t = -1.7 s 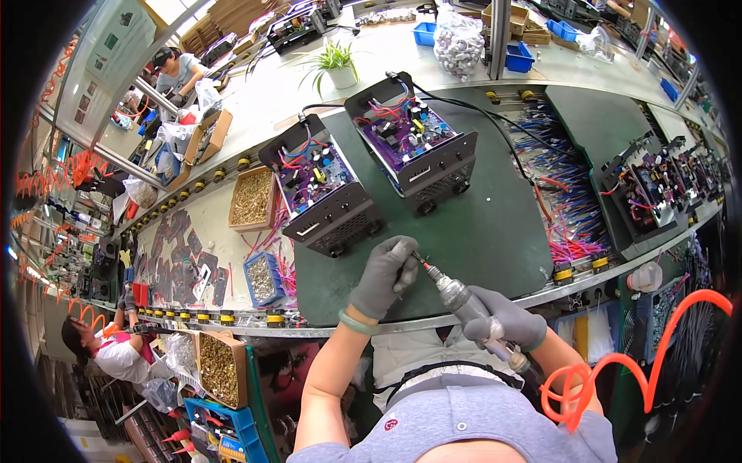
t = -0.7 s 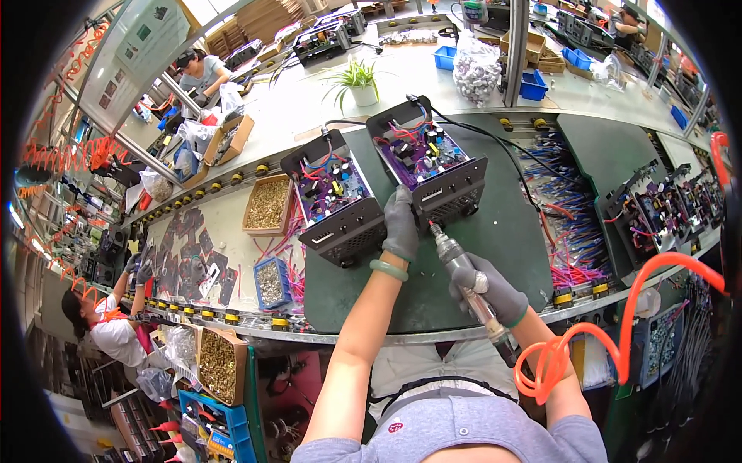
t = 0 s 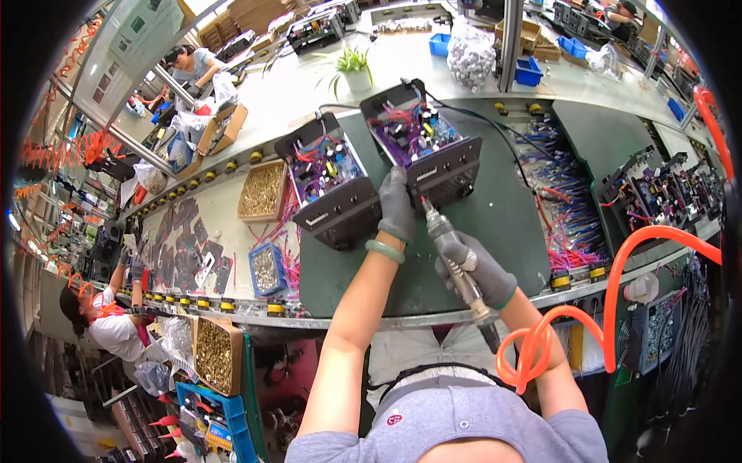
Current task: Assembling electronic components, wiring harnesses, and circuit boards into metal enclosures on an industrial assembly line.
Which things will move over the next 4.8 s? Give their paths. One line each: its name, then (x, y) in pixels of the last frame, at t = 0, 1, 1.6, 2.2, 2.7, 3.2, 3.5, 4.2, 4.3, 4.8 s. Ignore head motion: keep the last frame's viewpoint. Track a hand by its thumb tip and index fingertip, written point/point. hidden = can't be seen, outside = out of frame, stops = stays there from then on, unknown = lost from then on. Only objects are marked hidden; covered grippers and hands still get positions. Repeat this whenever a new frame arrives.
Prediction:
pneumatic screwdriver: (456, 260) (486, 300) (509, 289) (525, 256) (519, 229) (522, 238) (644, 309) (659, 327) stops
green work pallet: (499, 220) (499, 220) (499, 220) (499, 220) (499, 220) (499, 220) (499, 220) (471, 186) (429, 188) (152, 226)
metal chassis with purple circuit board: (421, 145) (411, 142) (411, 142) (432, 130) (426, 138) (432, 135) (132, 232) stops
green work pallet: (614, 156) (614, 156) (614, 156) (614, 156) (614, 156) (614, 156) (614, 156) (614, 156) (617, 159) (581, 153)
orange coiled air hose: (536, 347) hidden hidden (607, 353) (600, 296) (601, 309) (613, 413) (667, 271) stops
left hand: (394, 167)/(412, 168) (430, 222)/(437, 219) (468, 208)/(470, 223) (474, 169)/(470, 161) (480, 149)/(465, 150) (477, 146)/(466, 146) (494, 201)/(509, 180) (499, 236)/(483, 236) (468, 234)/(451, 238) (419, 199)/(414, 184)
right hand: (445, 248)/(440, 250) (490, 307)/(474, 289) (498, 310)/(499, 267) (517, 256)/(504, 246) (504, 219)/(501, 224) (510, 230)/(504, 237) (648, 301)/(638, 295) (578, 263)/(584, 251) (596, 227)/(600, 221) (550, 223)/(553, 219)

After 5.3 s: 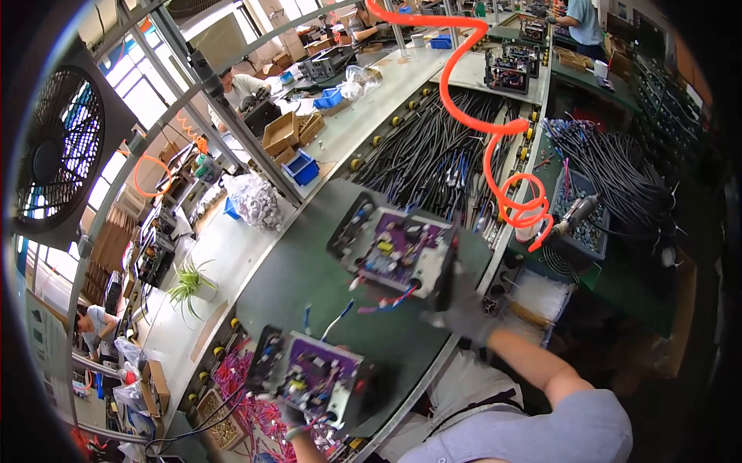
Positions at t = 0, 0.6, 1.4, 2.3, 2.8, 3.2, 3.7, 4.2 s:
green work pallet: (342, 303) (330, 353) (310, 369) (303, 371) stops
metal chassis with purple circuit board: (311, 376) (257, 414) (264, 422) stops
orange-handled cutters: hidden hidden (450, 255) (341, 425) (347, 436) (350, 449) (381, 343) (375, 368)
left hand: (308, 393)/(296, 387) (278, 440)/(274, 440) (330, 459)/(325, 456) (323, 446)/(307, 446) (330, 445)/(319, 443) (337, 446)/(337, 438) (352, 374)/(362, 364) (365, 350)/(368, 344)
right hand: (429, 310)/(449, 266) (386, 281)/(364, 268) (440, 250)/(440, 256) (359, 429)/(337, 416) (357, 444)/(348, 440) (354, 454)/(355, 461) (378, 359)/(381, 343) (380, 363)/(373, 376)

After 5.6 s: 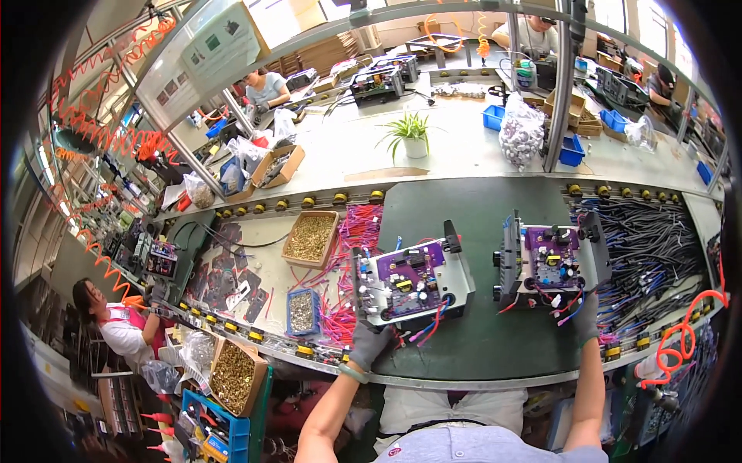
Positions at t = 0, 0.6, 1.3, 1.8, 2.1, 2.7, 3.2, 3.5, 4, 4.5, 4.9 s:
green work pallet: (478, 278) (525, 281) (520, 261) stops
metal chassis with purple circuit board: (412, 281) (412, 281) (412, 281) (470, 285) (477, 288) (472, 290) (470, 281) stops
left hand: (391, 327)/(381, 312) (428, 327)/(422, 311) (392, 289)/(385, 269) (448, 276)/(448, 259) (447, 276)/(449, 260) (443, 275)/(447, 262) (413, 290)/(414, 273) (474, 344)/(473, 333) (480, 337)/(474, 332) (489, 275)/(478, 276) (497, 335)/(490, 329)
right hand: (569, 302)/(575, 291) (654, 314)/(668, 304) (493, 237)/(487, 228) (497, 243)/(494, 245) (501, 254)/(503, 252) (501, 254)/(502, 249) (504, 259)/(505, 256) (486, 343)/(484, 337) (494, 332)/(494, 326) (497, 281)/(500, 278) (501, 280)/(502, 281)

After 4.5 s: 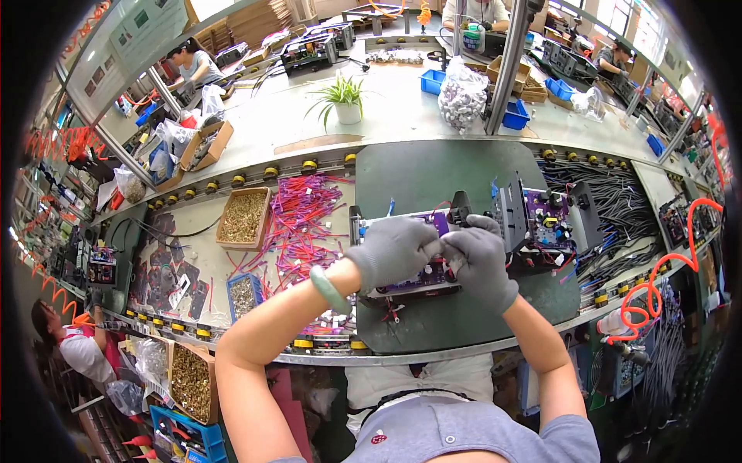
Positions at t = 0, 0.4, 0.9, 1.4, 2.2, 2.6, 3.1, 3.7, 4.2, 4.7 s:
left hand: (435, 240)/(423, 242) (452, 302)/(442, 297) (432, 279)/(432, 256) (432, 282)/(426, 265) (428, 276)/(428, 267) (444, 263)/(436, 268) (389, 218)/(374, 191) (362, 227)/(373, 211) stops
right hand: (444, 246)/(447, 243) (448, 244)/(450, 245) (446, 247)/(451, 248) (446, 253)/(447, 251) (449, 263)/(445, 252) (445, 278)/(449, 270) (444, 237)/(453, 237) (446, 244)/(453, 240) (448, 242)/(457, 240) (444, 242)/(449, 240)

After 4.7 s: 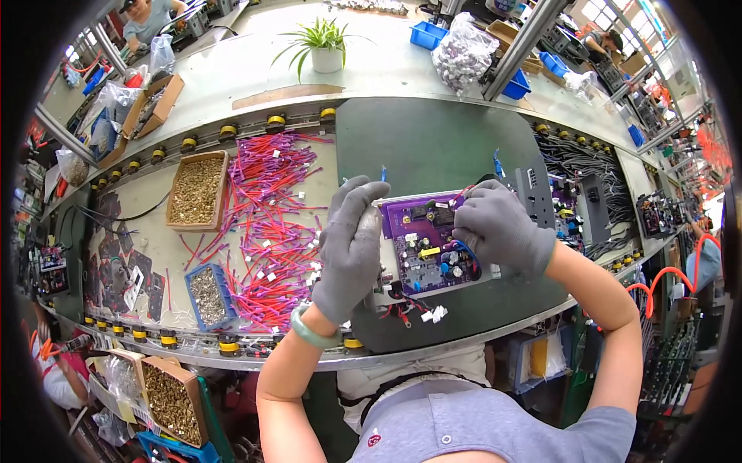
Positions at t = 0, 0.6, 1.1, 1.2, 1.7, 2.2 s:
left hand: (369, 214)/(380, 191) (415, 316)/(410, 296) (421, 290)/(409, 270) (420, 293)/(408, 270) (413, 303)/(407, 292) (392, 303)/(381, 303)
right hand: (462, 231)/(469, 230) (458, 183)/(454, 180) (416, 268)/(420, 253) (420, 271)/(423, 257) (427, 288)/(420, 289) (416, 273)/(418, 257)

